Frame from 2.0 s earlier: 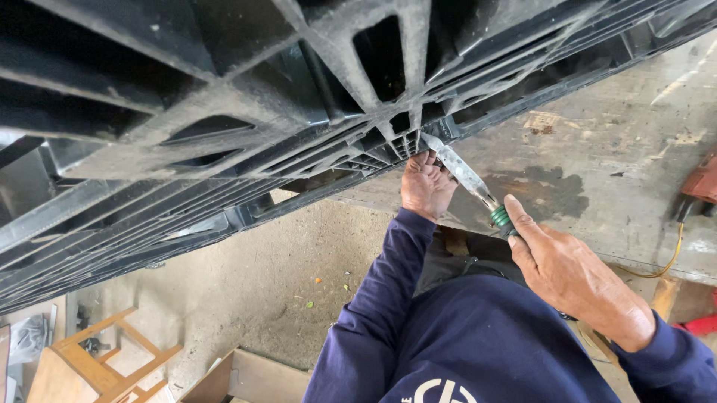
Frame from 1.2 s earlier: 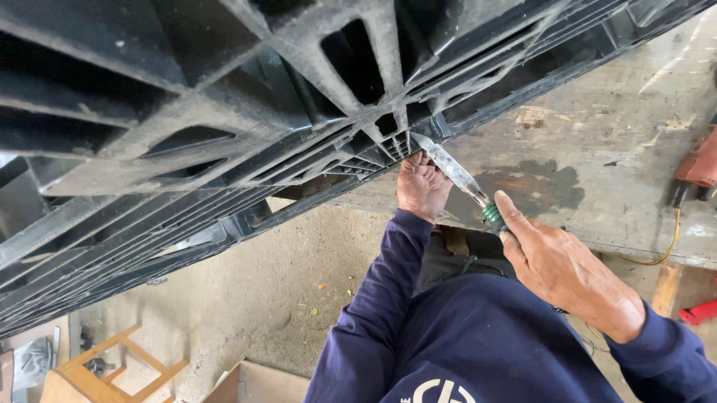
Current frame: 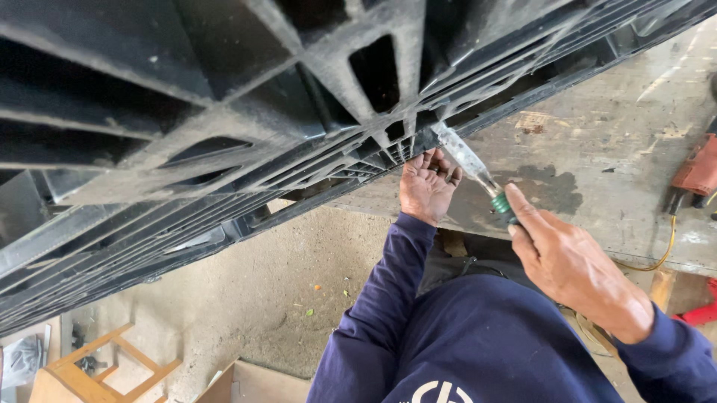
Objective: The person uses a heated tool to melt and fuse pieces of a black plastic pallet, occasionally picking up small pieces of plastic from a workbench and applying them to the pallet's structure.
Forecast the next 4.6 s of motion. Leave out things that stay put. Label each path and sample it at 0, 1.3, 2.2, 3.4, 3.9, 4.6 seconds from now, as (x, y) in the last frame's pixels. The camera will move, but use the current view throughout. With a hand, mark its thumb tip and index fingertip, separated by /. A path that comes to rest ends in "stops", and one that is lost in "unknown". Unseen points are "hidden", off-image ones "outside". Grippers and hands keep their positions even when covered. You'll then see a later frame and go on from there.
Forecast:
soldering iron with green and black handle: (491, 187) (488, 204) (488, 216) (485, 206) (486, 206) (507, 230)
left hand: (421, 154)/(429, 156) (422, 148)/(434, 149) (420, 154)/(432, 153) (420, 153)/(431, 154) (413, 155)/(421, 161) (451, 203)/(459, 209)
right hand: (511, 234)/(508, 180) (508, 254)/(510, 199) (512, 265)/(511, 217) (508, 252)/(509, 206) (505, 244)/(506, 205) (507, 276)/(508, 257)

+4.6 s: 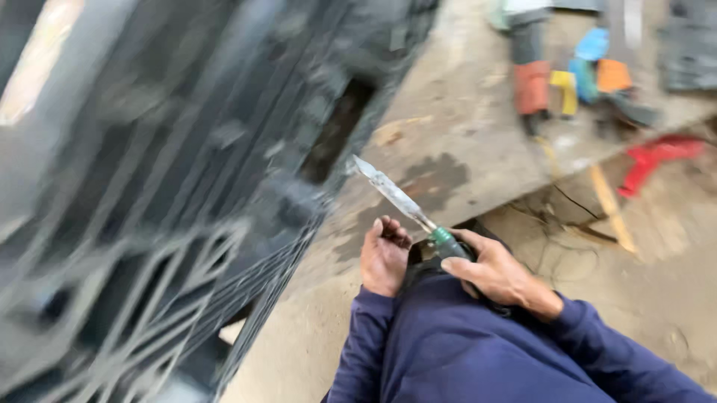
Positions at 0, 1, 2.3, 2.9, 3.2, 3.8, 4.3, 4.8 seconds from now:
soldering iron with green and black handle: (426, 224) outside outside outside (586, 1) (470, 143) (458, 129) (449, 121)
crumpled dirty gray rag: hidden outside outside outside outside (355, 200) (276, 177) hidden
left hand: (376, 226)/(384, 226) outside outside outside outside (370, 199)/(351, 194) (305, 175)/(293, 164) (314, 175)/(292, 165)
right hand: (447, 267)/(444, 242) outside outside outside (608, 68)/(585, 39) (517, 170)/(488, 142) (512, 146)/(484, 123) (498, 142)/(473, 122)

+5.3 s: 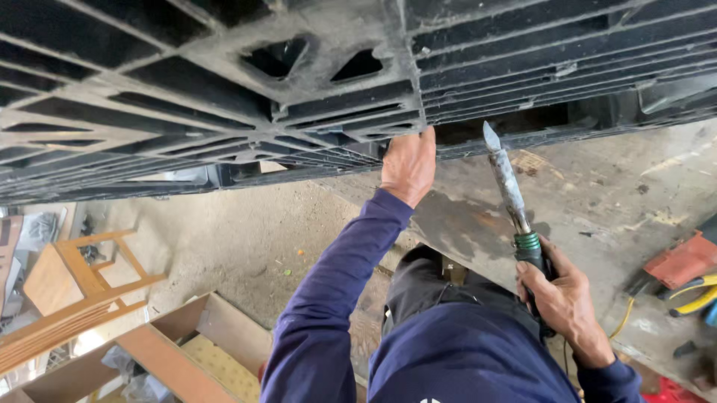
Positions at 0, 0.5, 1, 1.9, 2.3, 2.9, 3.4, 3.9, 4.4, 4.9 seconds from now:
soldering iron with green and black handle: (520, 221) (522, 217) (520, 221) (469, 224) (460, 231) (448, 237) (439, 240) (449, 247) (447, 249) (444, 242)
crumpled dirty gray rag: hidden hidden (401, 156) (396, 187) (392, 191) (396, 190) stops
left hand: (423, 154)/(425, 138) (422, 156)/(421, 140) (410, 181)/(407, 152) (392, 180)/(396, 174) (389, 176)/(389, 173) (393, 174)/(396, 172) stops
right hand: (523, 268)/(534, 240) (526, 260)/(536, 233) (524, 265)/(532, 236) (490, 276)/(495, 236) (473, 276)/(482, 239) (456, 279)/(468, 248) (444, 283)/(462, 249) (449, 294)/(470, 271) (449, 294)/(468, 268) (448, 287)/(467, 251)

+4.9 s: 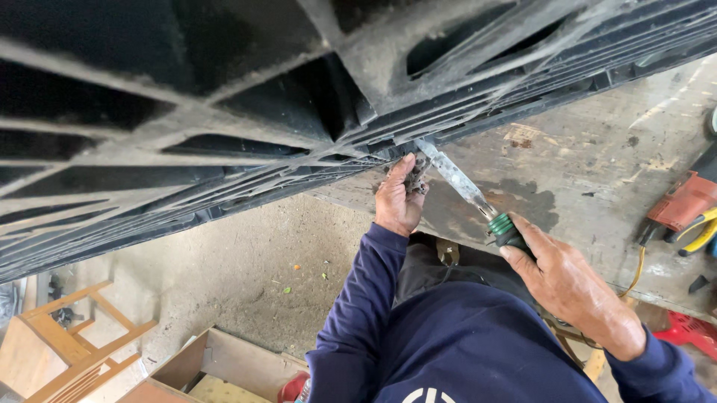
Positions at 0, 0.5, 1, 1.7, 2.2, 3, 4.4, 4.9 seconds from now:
soldering iron with green and black handle: (487, 209) (483, 218) (467, 230) (461, 229) (461, 227) (468, 230) (463, 236) (474, 234)
crumpled dirty gray rag: (416, 175) (417, 179) (428, 165) (425, 164) (424, 163) (426, 167) stops
left hand: (407, 159)/(407, 158) (408, 170)/(410, 163) (421, 166)/(421, 156) (416, 164)/(414, 156) (412, 163)/(409, 158) (417, 162)/(412, 157) (420, 167)/(417, 159) (419, 168)/(415, 162)
right hand: (505, 252)/(512, 213) (504, 268)/(508, 220) (487, 277)/(492, 231) (473, 277)/(487, 229) (471, 275)/(485, 229) (478, 283)/(491, 234) (470, 289)/(483, 238) (487, 284)/(500, 236)

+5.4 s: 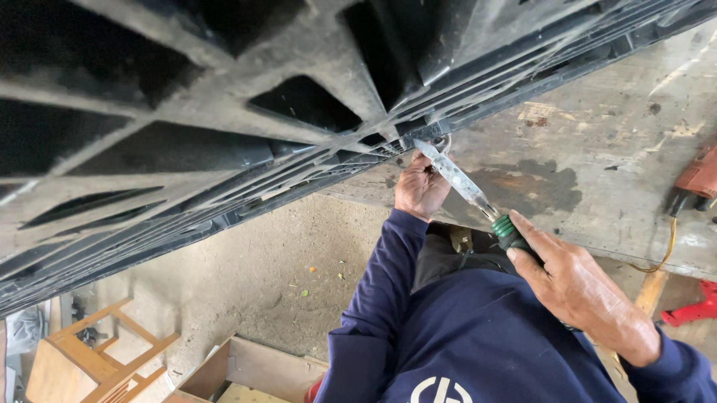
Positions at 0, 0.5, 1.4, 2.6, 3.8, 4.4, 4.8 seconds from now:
soldering iron with green and black handle: (488, 209) (492, 195) (490, 142) (504, 113) (516, 97) (526, 85) (535, 100)
crumpled dirty gray rag: (438, 153) (439, 163) (427, 163) (423, 159) (424, 148) (427, 144) (420, 149)
left hand: (428, 153)/(426, 146) (430, 151)/(427, 144) (427, 166)/(417, 146) (419, 160)/(410, 149) (439, 153)/(411, 139) (442, 146)/(415, 134) (434, 147)/(408, 139)
right hand: (508, 256)/(512, 205) (514, 237)/(516, 185) (528, 180)/(517, 133) (550, 146)/(529, 94) (567, 120)/(539, 79) (579, 102)/(557, 64) (587, 115)/(552, 77)

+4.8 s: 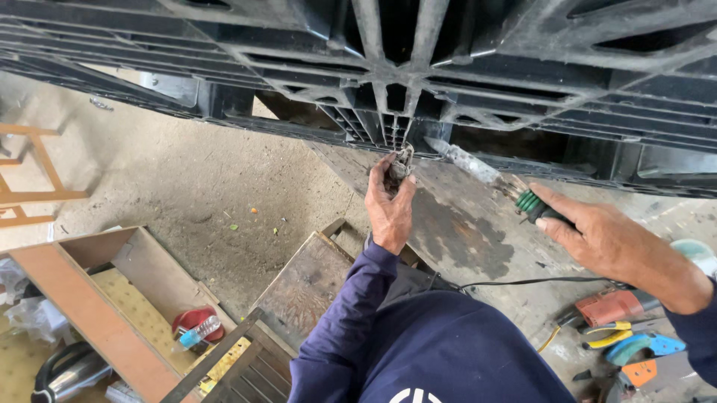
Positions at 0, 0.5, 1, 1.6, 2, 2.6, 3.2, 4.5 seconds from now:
soldering iron with green and black handle: (510, 188) (517, 181) (515, 179) (517, 197) (516, 188) (511, 188) (496, 176) (478, 192)
crumpled dirty gray rag: (399, 169) (404, 165) (410, 159) (412, 155) (413, 154) (410, 157) (402, 162) (397, 163)
left hand: (412, 175)/(395, 155) (416, 176)/(399, 155) (423, 170)/(406, 147) (422, 166)/(407, 143) (423, 166)/(406, 141) (421, 170)/(405, 145) (412, 176)/(395, 156) (407, 180)/(397, 154)
right hand: (538, 224)/(533, 178) (544, 221)/(540, 176) (542, 214)/(542, 176) (545, 233)/(539, 191) (543, 230)/(537, 186) (538, 223)/(534, 181) (517, 211)/(520, 169) (487, 231)/(501, 189)

